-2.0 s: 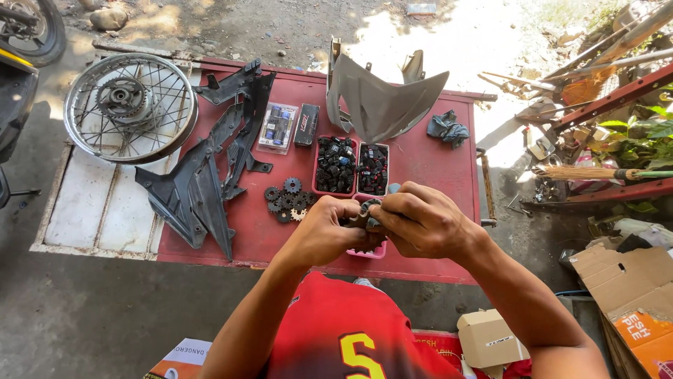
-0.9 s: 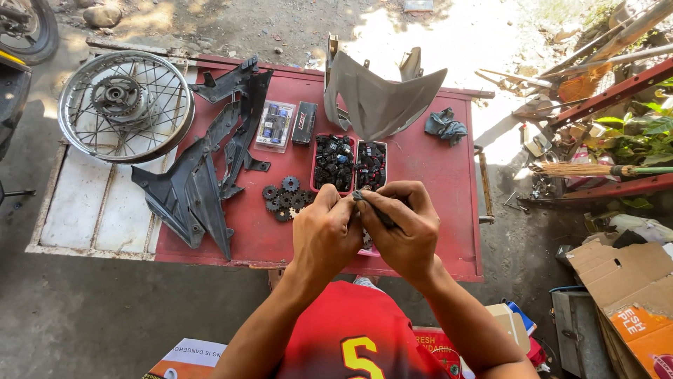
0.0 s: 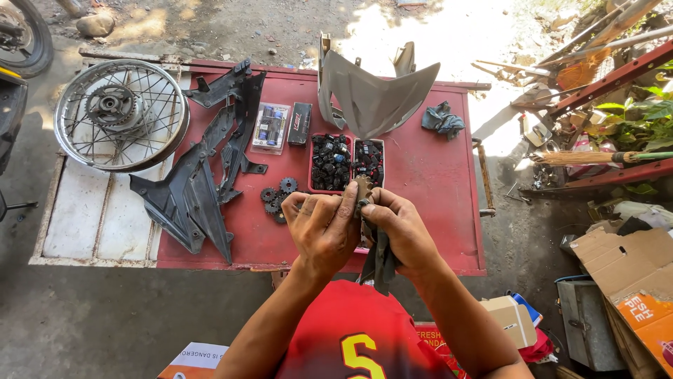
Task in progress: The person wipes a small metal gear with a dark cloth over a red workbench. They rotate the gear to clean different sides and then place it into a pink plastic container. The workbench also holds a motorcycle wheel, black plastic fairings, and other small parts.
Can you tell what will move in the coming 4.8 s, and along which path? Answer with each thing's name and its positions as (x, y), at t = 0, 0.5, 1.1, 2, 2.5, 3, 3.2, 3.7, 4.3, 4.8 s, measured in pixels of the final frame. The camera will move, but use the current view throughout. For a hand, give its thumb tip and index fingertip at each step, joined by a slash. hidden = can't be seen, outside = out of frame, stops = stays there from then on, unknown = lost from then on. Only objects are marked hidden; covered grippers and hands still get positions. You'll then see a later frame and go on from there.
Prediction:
small brown metal gear: (362, 196) (359, 195) (368, 203) (362, 214) (362, 212) (359, 216) (349, 214) (338, 222) (338, 223) (362, 228)
small brown metal gear: hidden hidden hidden hidden (301, 220) (301, 220) (301, 220) (301, 220) (301, 220) (314, 214)
dark grey wiping cloth: (376, 240) (365, 242) (390, 213) (399, 226) (402, 217) (399, 227) (389, 225) (349, 220) (340, 211) (323, 219)
left hand: (352, 198)/(361, 184) (347, 196)/(354, 185) (352, 207)/(375, 216) (347, 197)/(357, 175) (367, 210)/(370, 183) (366, 214)/(366, 193) (348, 207)/(351, 176) (334, 212)/(333, 198) (323, 201)/(325, 196) (310, 215)/(307, 209)
right hand: (365, 207)/(365, 211) (365, 207)/(366, 212) (376, 193)/(382, 178) (388, 208)/(384, 203) (376, 213)/(379, 207) (387, 213)/(380, 210) (375, 207)/(370, 201) (344, 210)/(345, 208) (340, 203)/(341, 200) (320, 211)/(321, 211)

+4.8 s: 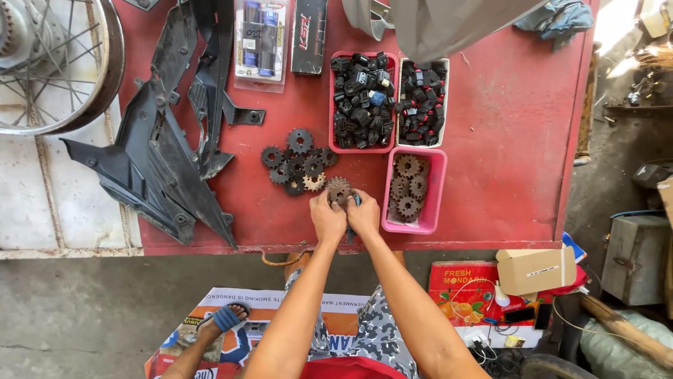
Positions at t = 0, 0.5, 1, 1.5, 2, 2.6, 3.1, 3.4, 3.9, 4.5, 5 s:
small brown metal gear: (339, 192) (338, 188) (349, 216) outside outside hidden hidden hidden outside hidden outside
dark grey wiping cloth: (354, 208) (353, 208) (388, 258) outside hidden hidden hidden hidden outside outside hidden
left hand: (335, 206)/(330, 192) (339, 200)/(329, 190) (353, 225)/(348, 205) outside unknown
right hand: (350, 198)/(350, 191) (347, 195)/(349, 190) (397, 228)/(388, 209) outside unknown

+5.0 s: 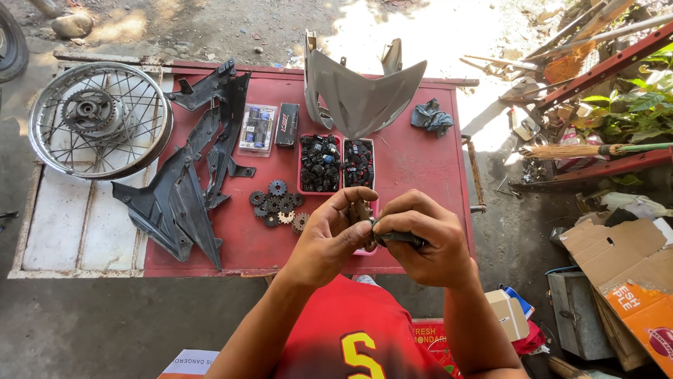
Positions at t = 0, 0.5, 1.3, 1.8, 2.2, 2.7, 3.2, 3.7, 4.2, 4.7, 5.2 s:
small brown metal gear: (362, 221) (360, 225) (358, 226) (359, 226) (360, 232) (360, 230) (354, 228) (348, 216) (354, 229) stops
dark grey wiping cloth: (399, 237) (397, 242) (402, 253) (401, 238) (403, 246) (407, 250) (398, 246) (381, 239) (381, 240) (387, 255) (390, 233)
left hand: (370, 225)/(375, 195) (367, 234)/(370, 203) (377, 249)/(371, 221) (374, 238)/(378, 211) (378, 246)/(379, 229) (375, 246)/(381, 212) (363, 234)/(361, 203) (360, 221)/(355, 197) (358, 225)/(362, 205) (371, 243)/(366, 214) (362, 237)/(367, 203)
right hand: (381, 230)/(377, 231) (378, 237)/(376, 233) (388, 229)/(380, 236) (377, 232)/(378, 230) (382, 241)/(383, 250) (392, 223)/(384, 237) (378, 234)/(382, 233) (359, 232)/(363, 216) (370, 238)/(368, 227) (374, 237)/(387, 261) (391, 228)/(383, 220)

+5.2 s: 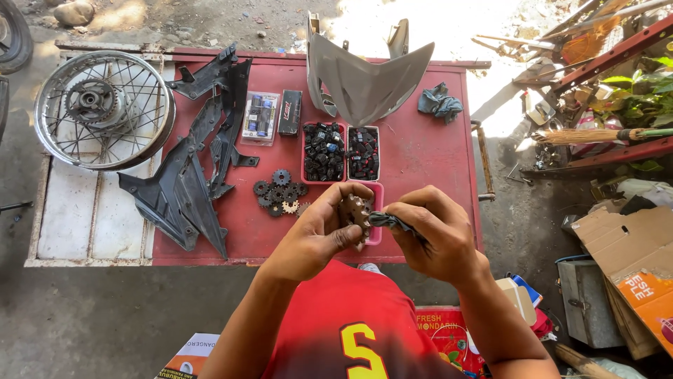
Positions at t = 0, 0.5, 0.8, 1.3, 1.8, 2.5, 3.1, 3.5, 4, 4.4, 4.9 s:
dark grey wiping cloth: (392, 223) (397, 226) (390, 236) (405, 255) (402, 229) (394, 238) (410, 245) (402, 237) (399, 233) (391, 236) (391, 236)
left hand: (363, 227)/(369, 192) (363, 222)/(371, 201) (372, 235)/(375, 211) (383, 246)/(376, 222) (371, 238)/(381, 214) (380, 243)/(380, 226) (380, 260)/(364, 220) (376, 249)/(368, 216) (366, 220)/(368, 198) (370, 222)/(367, 198) (371, 223)/(370, 194)
right hand: (394, 218)/(385, 209) (386, 221)/(374, 222) (380, 233)/(375, 233) (384, 234)/(395, 252) (387, 227)/(380, 224) (384, 238)/(385, 248) (399, 231)/(389, 242) (384, 235)/(381, 230) (379, 230)/(380, 223) (375, 229)/(373, 225) (379, 219)/(374, 215)

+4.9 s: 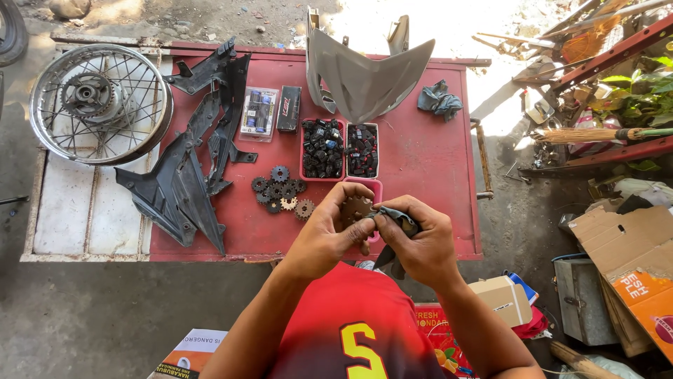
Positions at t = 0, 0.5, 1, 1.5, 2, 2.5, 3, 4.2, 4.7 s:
small brown metal gear: (357, 216) (355, 219) (352, 211) (354, 215) (356, 218) (358, 222) (359, 232) (360, 219) (366, 221)
left hand: (374, 220)/(373, 191) (371, 216)/(372, 201) (367, 208)/(368, 192) (370, 221)/(368, 202) (367, 229)/(363, 212) (368, 239)/(369, 213) (364, 234)/(372, 214) (380, 221)/(374, 203) (378, 230)/(378, 209)
right hand: (382, 216)/(377, 212) (389, 215)/(384, 210) (372, 229)/(384, 196) (379, 223)/(377, 217) (372, 229)/(369, 230) (389, 226)/(387, 230) (381, 231)/(377, 223) (387, 217)/(381, 218) (380, 223)/(375, 230)

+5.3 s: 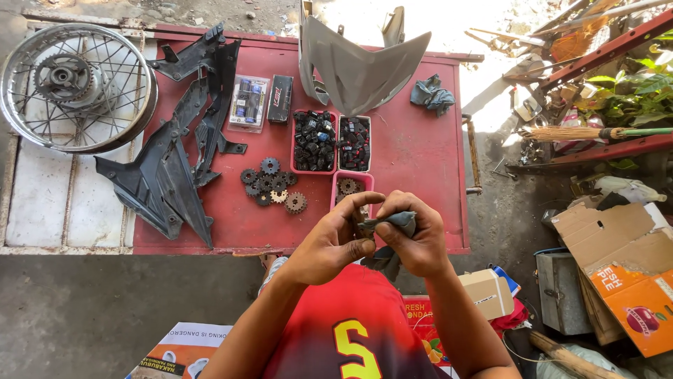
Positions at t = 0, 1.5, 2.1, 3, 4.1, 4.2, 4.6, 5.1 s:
dark grey wiping cloth: (392, 232) (395, 238) (390, 250) (395, 238) (403, 229) (402, 236) (401, 239) (394, 246)
left hand: (377, 246)/(383, 196) (385, 251)/(384, 200) (370, 243)/(363, 228) (372, 238)/(376, 211) (372, 222)/(372, 194) (372, 220)/(372, 194) (372, 225)/(372, 199) (383, 243)/(369, 213)
right hand: (377, 225)/(377, 219) (380, 232)/(380, 227) (376, 231)/(378, 233) (385, 223)/(384, 217) (379, 223)/(380, 216) (380, 222)/(383, 222) (383, 225)/(383, 225) (382, 229)/(377, 232)

